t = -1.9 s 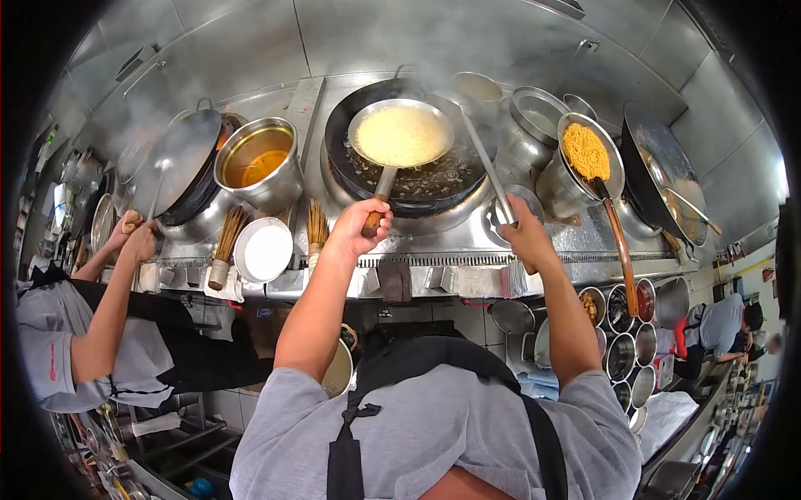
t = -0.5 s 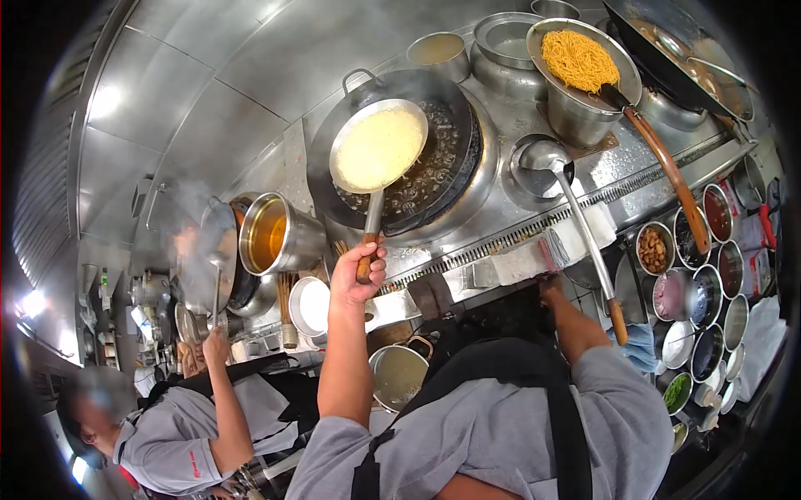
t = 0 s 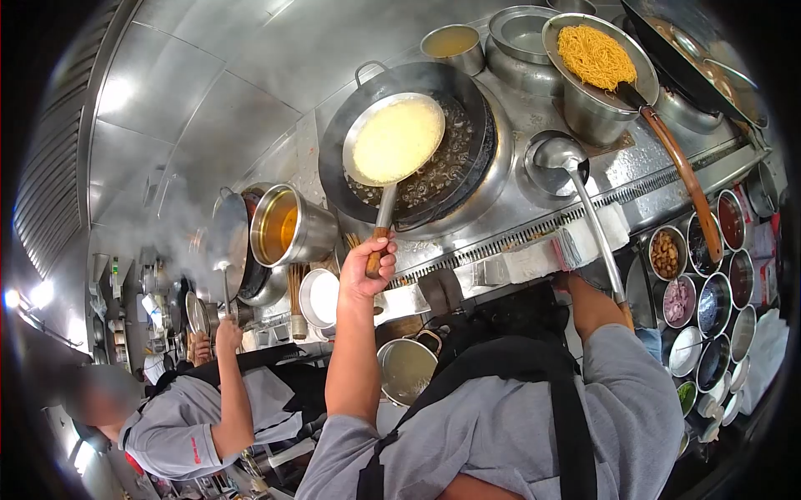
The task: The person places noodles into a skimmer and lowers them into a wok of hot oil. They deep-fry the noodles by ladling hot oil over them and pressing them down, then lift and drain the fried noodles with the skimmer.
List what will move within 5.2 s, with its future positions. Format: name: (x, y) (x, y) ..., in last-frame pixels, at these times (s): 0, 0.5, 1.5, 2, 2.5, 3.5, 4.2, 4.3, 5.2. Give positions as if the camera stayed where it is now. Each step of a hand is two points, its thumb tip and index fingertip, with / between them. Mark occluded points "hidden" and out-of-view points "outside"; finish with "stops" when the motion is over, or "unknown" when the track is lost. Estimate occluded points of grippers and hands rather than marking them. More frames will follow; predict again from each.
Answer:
wooden-handled metal skimmer with pale noodles: (393, 150) (393, 152) (360, 176) (353, 185) stops
long steel ladle with a wooden grip: (589, 212) (589, 212) (587, 192) (433, 114) (418, 135) (427, 155) (450, 137) (448, 147) (433, 139)
left hand: (381, 240)/(393, 234) (382, 240)/(391, 234) (380, 244)/(380, 244) stops
right hand: (551, 282)/(556, 277) (550, 278)/(556, 278) (601, 323)/(604, 294) (467, 185)/(458, 149) (466, 198)/(451, 164) (504, 200)/(472, 175) (471, 209)/(472, 176) (469, 215)/(470, 182) (456, 204)/(453, 168)

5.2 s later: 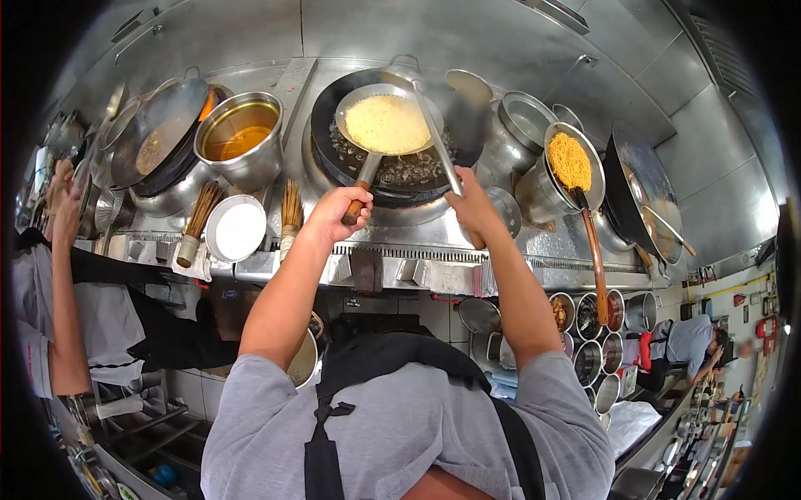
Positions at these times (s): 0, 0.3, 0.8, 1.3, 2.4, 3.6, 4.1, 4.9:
long steel ladle with a wooden grip: (438, 144) (429, 138) (421, 140) (426, 152) (450, 172) (499, 131) (496, 122) (497, 117)
right hand: (450, 197)/(458, 171) (442, 196)/(450, 171) (444, 198)/(448, 171) (461, 208)/(460, 177) (504, 235)/(495, 205) (582, 179)/(564, 149) (575, 150)/(552, 131) (571, 145)/(555, 134)

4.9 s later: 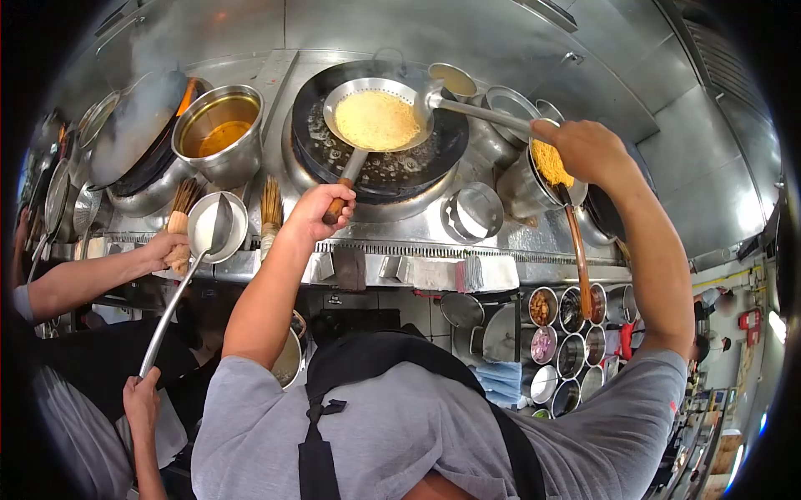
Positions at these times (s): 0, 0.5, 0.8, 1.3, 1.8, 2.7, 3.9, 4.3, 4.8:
long steel ladle with a wooden grip: (488, 115) (477, 144) (474, 147) (480, 147) (473, 151) (467, 172) (463, 167) stops
right hand: (563, 146)/(546, 135) (556, 184)/(542, 167) (537, 189)/(525, 169) (540, 190)/(528, 169) (525, 196)/(516, 173) (468, 246)/(481, 219) (457, 236)/(469, 211) stops

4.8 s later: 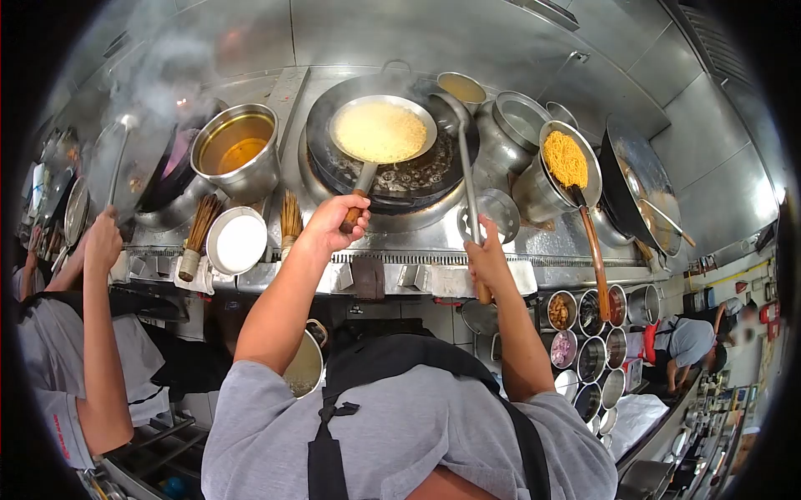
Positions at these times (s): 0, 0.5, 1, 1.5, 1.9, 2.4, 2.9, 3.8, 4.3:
long steel ladle with a wooden grip: (468, 175) (459, 172) (468, 176) (463, 170) (440, 179) (437, 142) (416, 147) (425, 160) (451, 169)
right hand: (469, 244)/(481, 217) (463, 242)/(474, 214) (466, 245)/(478, 218) (464, 240)/(476, 212) (439, 238)/(452, 211) (445, 203)/(453, 176) (450, 197)/(447, 167) (484, 219)/(468, 190) (508, 235)/(493, 203)

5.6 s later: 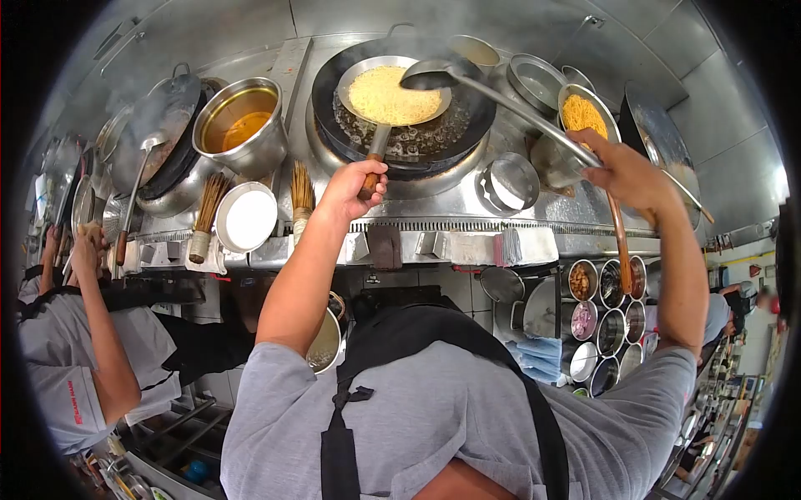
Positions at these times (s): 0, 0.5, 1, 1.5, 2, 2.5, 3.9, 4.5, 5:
long steel ladle with a wooden grip: (516, 109) (497, 104) (501, 95) (508, 107) (477, 137) (464, 124) (431, 102) (428, 115) (439, 125)
right hand: (591, 171)/(570, 131) (564, 136)/(543, 111) (580, 119)/(557, 106) (575, 144)/(558, 121) (529, 191)/(519, 170) (478, 179)/(486, 154) (472, 163)/(470, 134) (486, 175)/(475, 144) (514, 185)/(492, 157)

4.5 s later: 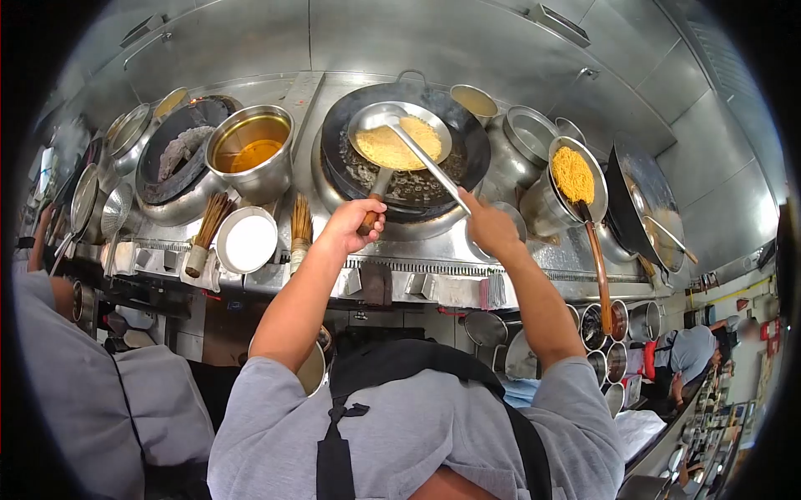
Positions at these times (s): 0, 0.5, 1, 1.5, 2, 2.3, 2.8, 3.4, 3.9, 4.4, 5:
wooden-handled metal skimmer with pale noodles: (396, 147) (394, 152) (398, 151) (404, 149) (407, 147) (407, 147) (405, 148) (410, 149) (416, 149) (429, 154) (433, 151)
long steel ladle with a wooden grip: (428, 162) (437, 173) (453, 182) (471, 190) (490, 182) (517, 166) (506, 159) (541, 238) (531, 274) (526, 283) (527, 282)
left hand: (384, 206)/(379, 207) (383, 206)/(378, 206) (384, 205)/(380, 206) (386, 205)/(382, 204) (387, 206)/(383, 207) (387, 206)/(382, 207) (386, 207)/(381, 207) (380, 204)/(377, 203) (388, 207)/(385, 208) (387, 206)/(383, 212) (366, 285)/(367, 306)
right hand: (476, 222)/(468, 193) (502, 232)/(483, 205) (484, 267)/(486, 236) (503, 264)/(503, 232) (536, 233)/(528, 204) (584, 211)/(571, 193) (549, 220)/(547, 194) (526, 303)/(538, 285) (516, 339)/(529, 322) (520, 341)/(523, 330) (464, 395)/(467, 396)

